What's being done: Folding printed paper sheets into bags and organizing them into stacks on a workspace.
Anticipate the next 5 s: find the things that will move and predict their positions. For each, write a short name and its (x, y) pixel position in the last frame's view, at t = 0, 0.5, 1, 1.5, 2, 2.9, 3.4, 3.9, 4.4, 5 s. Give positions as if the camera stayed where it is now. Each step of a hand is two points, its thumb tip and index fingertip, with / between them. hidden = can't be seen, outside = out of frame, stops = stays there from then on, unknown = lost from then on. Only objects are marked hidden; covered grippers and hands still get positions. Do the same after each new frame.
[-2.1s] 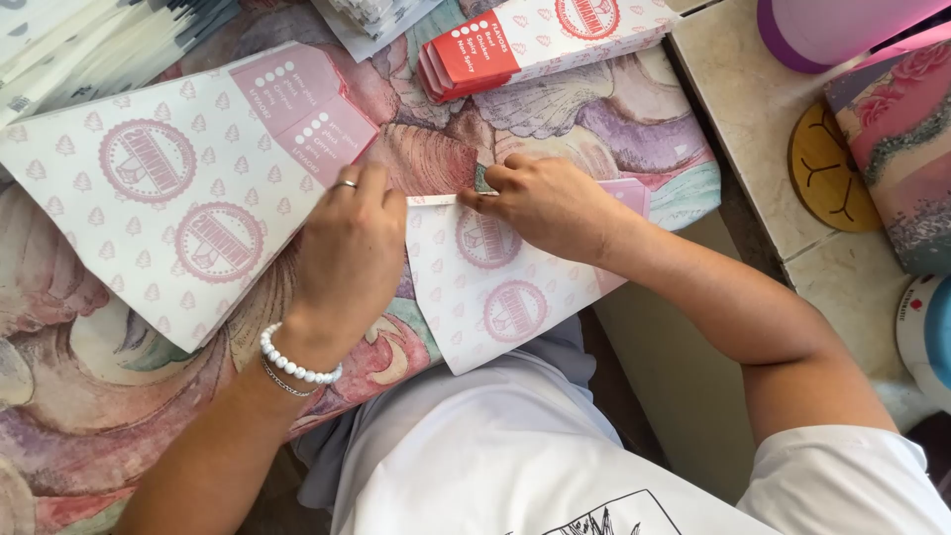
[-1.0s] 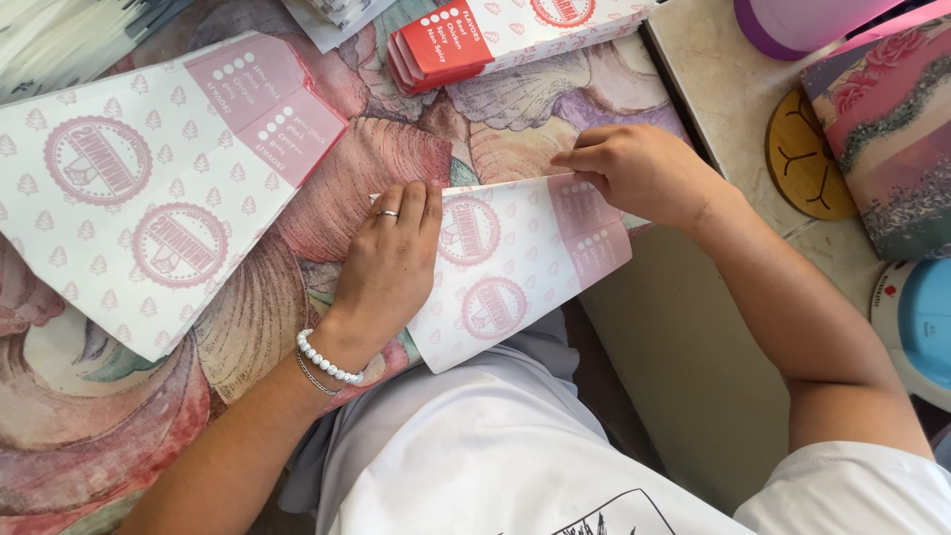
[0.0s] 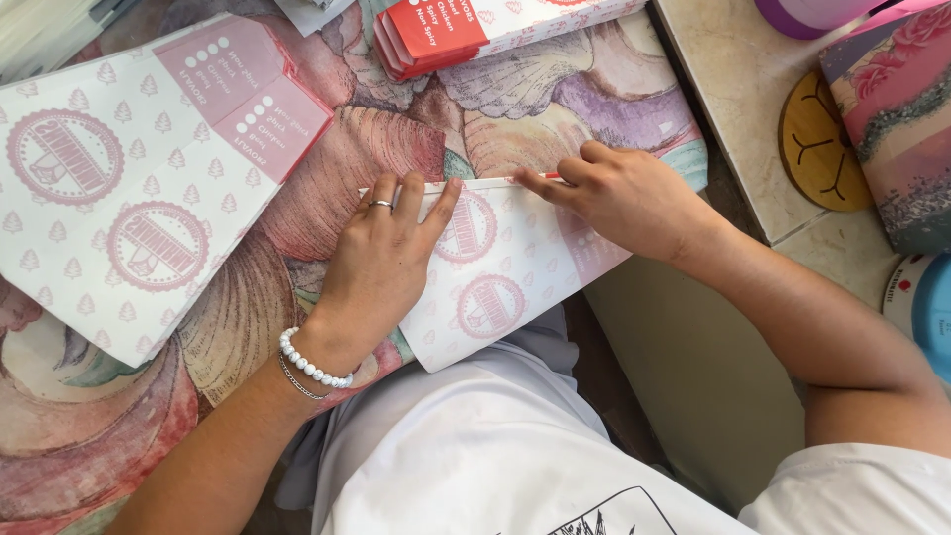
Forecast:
left hand: (415, 230)/(451, 190) (434, 228)/(476, 183) (471, 207)/(479, 177) (482, 169)/(494, 169) (400, 183)/(418, 185) (392, 181)/(408, 177) (397, 205)/(426, 172) (403, 220)/(440, 183) (418, 226)/(449, 180) (449, 220)/(471, 177)
right hand: (571, 187)/(529, 179) (578, 191)/(576, 195) (598, 180)/(604, 194) (587, 160)/(569, 157) (584, 164)/(572, 163) (587, 163)/(575, 165) (576, 177)/(590, 191) (580, 184)/(539, 184) (569, 186)/(506, 172) (580, 186)/(584, 188)

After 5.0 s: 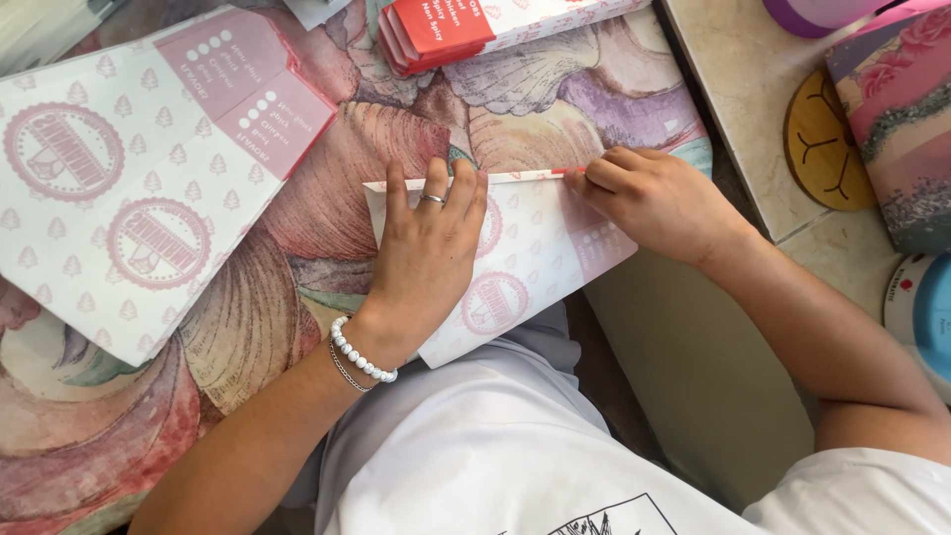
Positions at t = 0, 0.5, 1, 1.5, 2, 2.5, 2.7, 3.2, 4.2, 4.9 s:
left hand: (455, 219)/(478, 176) (392, 196)/(413, 189) (370, 219)/(400, 187) (362, 196)/(380, 161) (491, 221)/(510, 169) (504, 221)/(536, 171) (503, 222)/(537, 176) (506, 217)/(539, 175) (531, 217)/(556, 172) (521, 167)/(536, 172)
right hand: (587, 186)/(591, 188) (574, 197)/(560, 180) (587, 205)/(522, 180) (586, 207)/(517, 177) (607, 183)/(595, 181) (604, 177)/(595, 180) (598, 179)/(591, 182) (605, 182)/(591, 182) (608, 204)/(570, 165) (686, 148)/(761, 81)

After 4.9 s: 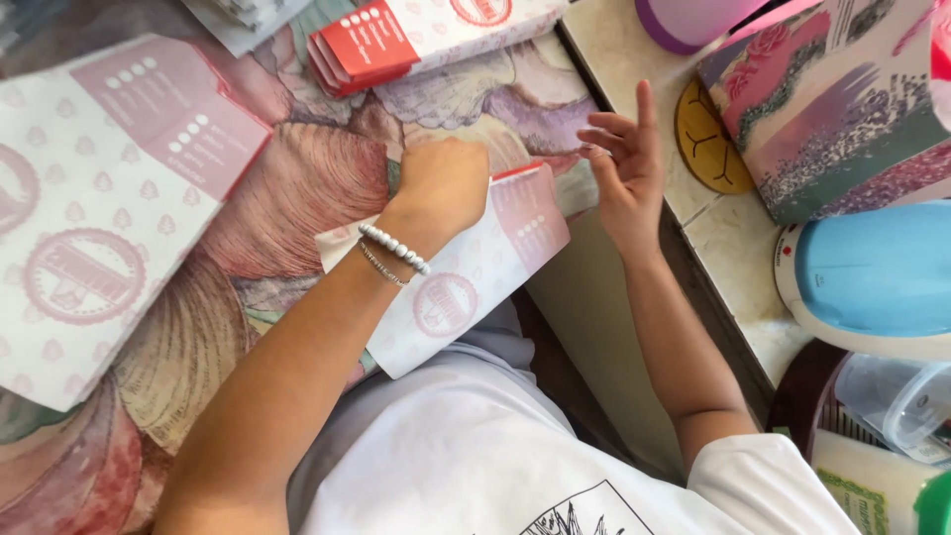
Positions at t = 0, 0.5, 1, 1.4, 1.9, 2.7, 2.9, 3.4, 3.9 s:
red and white printed paper wrapper: (453, 260) (448, 111) (441, 116) (460, 131) (440, 182) (447, 188) (453, 187) (459, 200) (449, 200)
left hand: (457, 177)/(472, 181) (359, 140)/(361, 117) (359, 168)/(375, 165) (298, 265)/(330, 158) (314, 192)/(314, 194) (318, 225)/(325, 212) (353, 261)/(363, 248) (362, 278)/(367, 272) (357, 275)/(361, 274)
right hand: (598, 148)/(648, 87) (493, 150)/(519, 28) (479, 133)/(503, 94) (517, 139)/(512, 79) (425, 160)/(407, 138) (381, 296)/(366, 279) (386, 300)/(375, 288) (419, 266)/(405, 262) (411, 262)/(410, 258)

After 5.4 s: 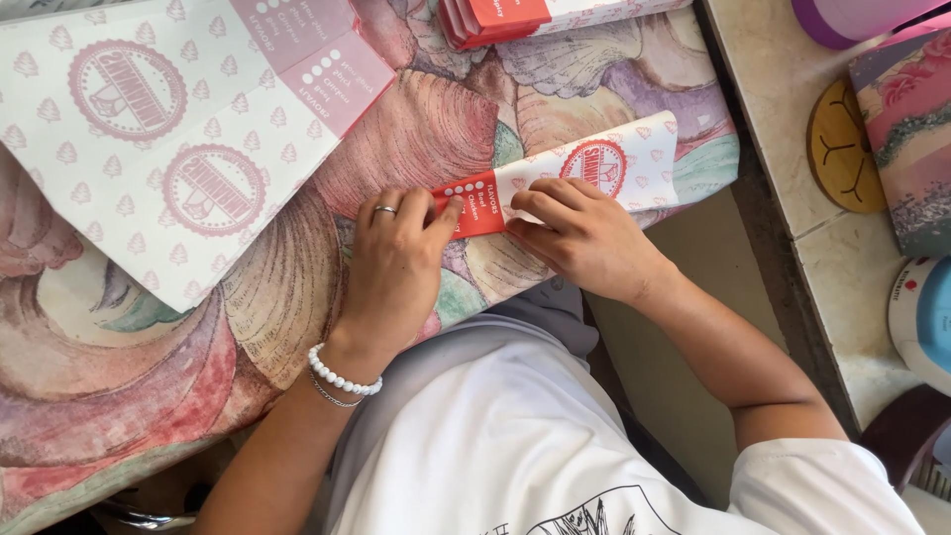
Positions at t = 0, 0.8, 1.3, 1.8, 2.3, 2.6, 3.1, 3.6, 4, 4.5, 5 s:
left hand: (438, 221)/(457, 205) (456, 237)/(475, 231) (467, 239)/(478, 232) (467, 240)/(480, 234) (461, 239)/(476, 233) (458, 237)/(478, 231) (470, 235)/(494, 221) (474, 244)/(502, 231) (475, 244)/(504, 233) (483, 238)/(497, 229) (488, 241)/(501, 234)
right hand: (515, 225)/(522, 226) (526, 223)/(520, 224) (568, 224)/(561, 219) (585, 219)/(593, 223) (592, 231)/(599, 219) (572, 220)/(570, 218) (593, 221)/(589, 220) (605, 207)/(608, 210) (628, 198)/(627, 202) (609, 217)/(605, 207) (611, 208)/(603, 203)

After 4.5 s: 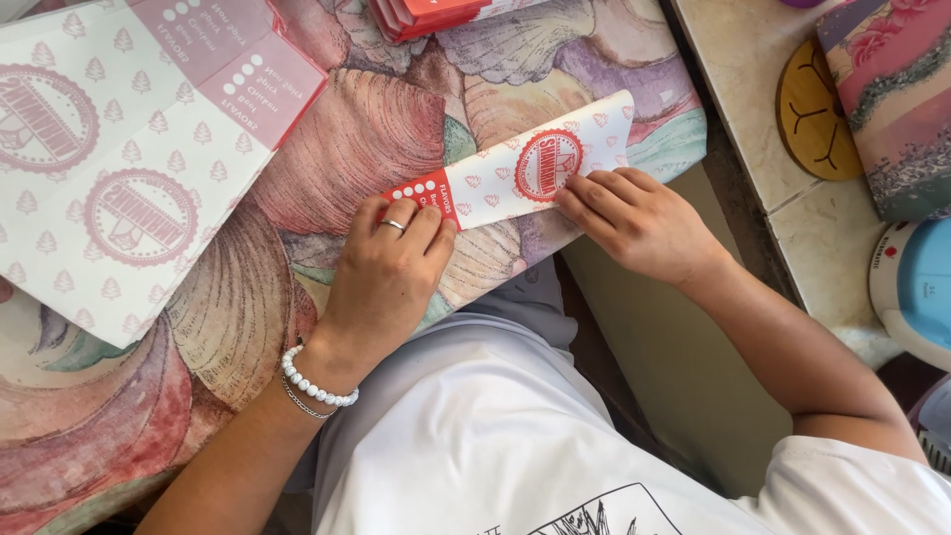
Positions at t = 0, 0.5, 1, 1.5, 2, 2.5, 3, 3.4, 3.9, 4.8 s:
left hand: (439, 238)/(453, 228) (444, 241)/(458, 233) (441, 241)/(460, 232) (437, 236)/(455, 230) (436, 236)/(455, 232) (422, 219)/(441, 213) (421, 228)/(441, 212) (417, 234)/(439, 217) (424, 238)/(440, 223) (432, 243)/(482, 212)
right hand: (569, 207)/(564, 197) (571, 197)/(563, 192) (573, 200)/(570, 200) (598, 198)/(593, 198) (511, 215)/(506, 220) (561, 211)/(558, 204) (585, 204)/(579, 201) (584, 204)/(581, 201) (492, 203)/(467, 174) (534, 216)/(517, 203)

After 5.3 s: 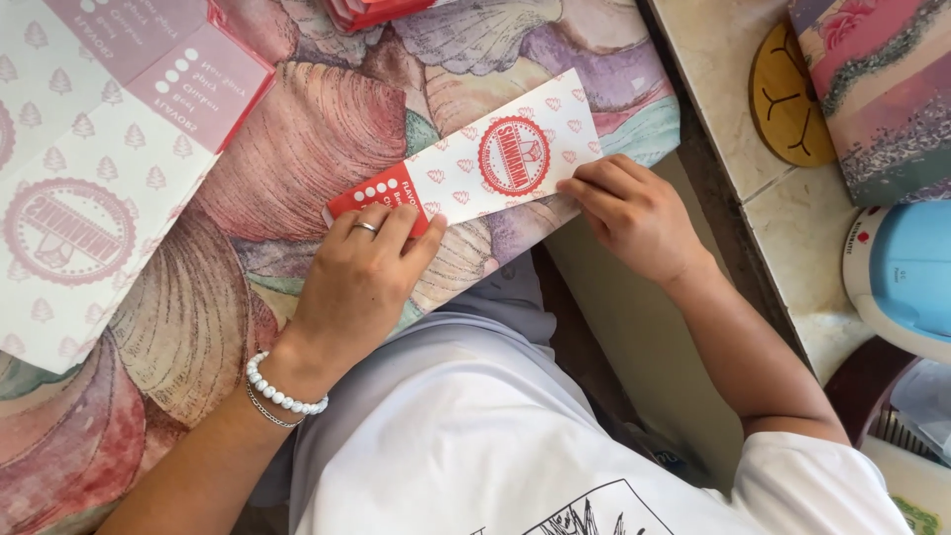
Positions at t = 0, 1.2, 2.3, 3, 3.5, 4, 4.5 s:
red and white printed paper wrapper: (473, 168) (469, 168) (472, 165) (471, 165) (465, 164) (472, 171) outside
left hand: (410, 241)/(437, 221) (419, 225)/(423, 226) (428, 222)/(436, 219) (430, 218)/(438, 211) (434, 223)/(435, 216) (427, 182)/(454, 119) (454, 57)/outside
right hand: (578, 188)/(564, 186) (553, 112)/(526, 102) (586, 184)/(566, 187) (576, 191)/(557, 183) (535, 126)/(492, 109) (565, 79)/(575, 67) outside

